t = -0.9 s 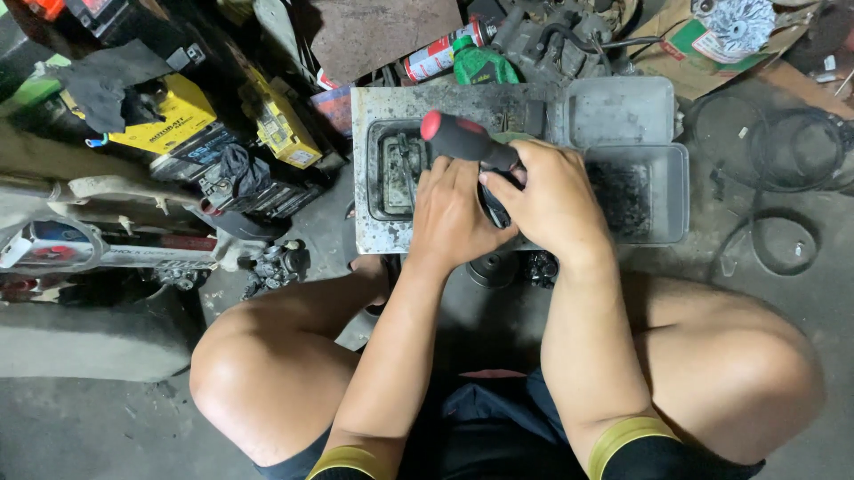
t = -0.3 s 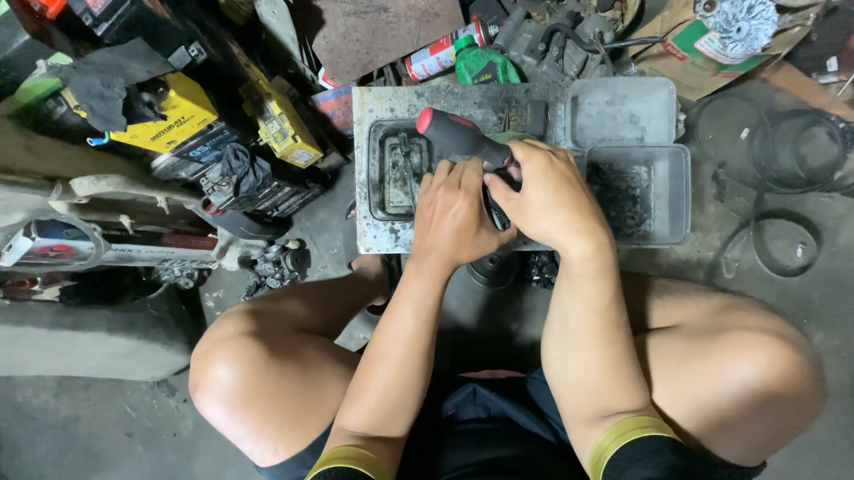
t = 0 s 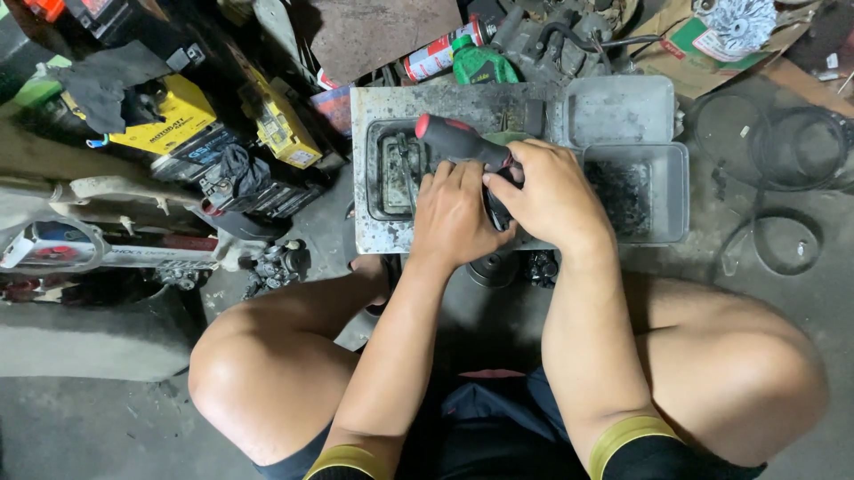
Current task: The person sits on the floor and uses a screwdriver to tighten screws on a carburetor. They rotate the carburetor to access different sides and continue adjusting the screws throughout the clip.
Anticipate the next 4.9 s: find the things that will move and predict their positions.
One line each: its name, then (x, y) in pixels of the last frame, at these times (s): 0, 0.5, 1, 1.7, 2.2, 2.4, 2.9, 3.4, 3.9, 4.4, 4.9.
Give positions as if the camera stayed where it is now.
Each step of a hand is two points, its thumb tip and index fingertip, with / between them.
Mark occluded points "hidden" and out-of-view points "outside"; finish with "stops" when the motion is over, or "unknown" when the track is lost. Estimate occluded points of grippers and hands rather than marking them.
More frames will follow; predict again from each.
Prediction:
red and black screwdriver: (486, 152) (514, 122) (475, 159) (578, 95) (619, 119) (609, 118) (587, 136) (621, 162) (651, 192) (664, 192) (657, 194)
carburetor with black cap: (494, 203) (487, 196) (404, 156) (453, 178) (482, 192) (482, 194) (483, 198) (491, 205) (503, 213) (509, 216) (512, 217)
left hand: (509, 233)/(481, 173) (501, 229)/(472, 169) (444, 167)/(386, 117) (489, 191)/(463, 139) (509, 204)/(499, 160) (510, 206)/(498, 159) (505, 212)/(502, 166) (510, 219)/(511, 174) (521, 224)/(528, 179) (526, 225)/(532, 181) (527, 229)/(537, 185)
right hand: (490, 176)/(507, 177) (504, 159)/(531, 169) (472, 187)/(485, 189) (590, 104)/(541, 116) (635, 143)/(571, 137) (620, 144)/(561, 138) (564, 167)/(573, 105) (626, 160)/(724, 124) (745, 183)/(717, 159) (775, 183)/(650, 178) (765, 181)/(719, 175)

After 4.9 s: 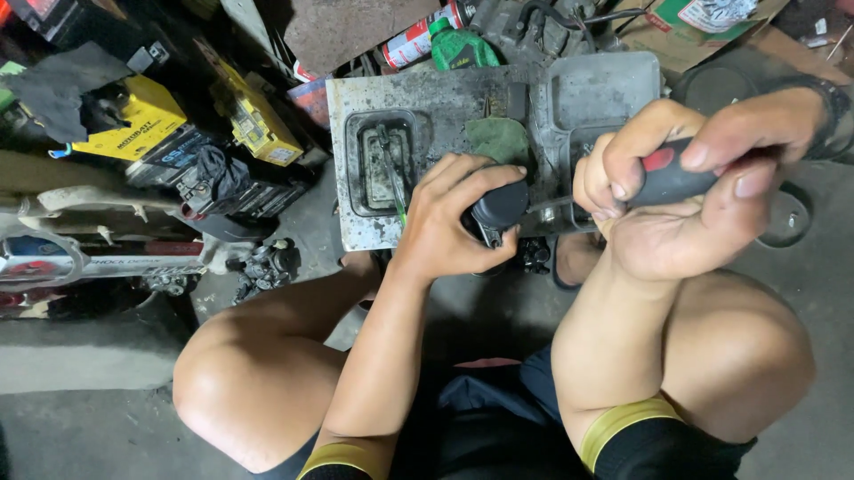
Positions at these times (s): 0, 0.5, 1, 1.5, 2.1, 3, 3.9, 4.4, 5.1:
red and black screwdriver: (640, 183) (624, 180) (631, 161) (614, 167) (614, 161) (598, 162) (615, 195) (692, 158) (581, 112)
carburetor with black cap: (496, 209) (499, 211) (490, 207) (488, 205) (478, 199) (474, 194) (478, 195) (471, 193) (413, 167)
left hand: (513, 220)/(520, 174) (513, 223)/(524, 178) (505, 219)/(513, 174) (504, 217)/(510, 172) (497, 210)/(498, 166) (492, 201)/(489, 157) (498, 205)/(493, 159) (489, 201)/(483, 156) (434, 171)/(414, 131)
right hand: (752, 166)/(705, 159) (787, 157)/(682, 129) (758, 148)/(662, 82) (713, 195)/(681, 110) (625, 193)/(661, 134) (617, 183)/(611, 131) (693, 236)/(671, 163) (817, 207)/(744, 111) (540, 99)/(560, 96)

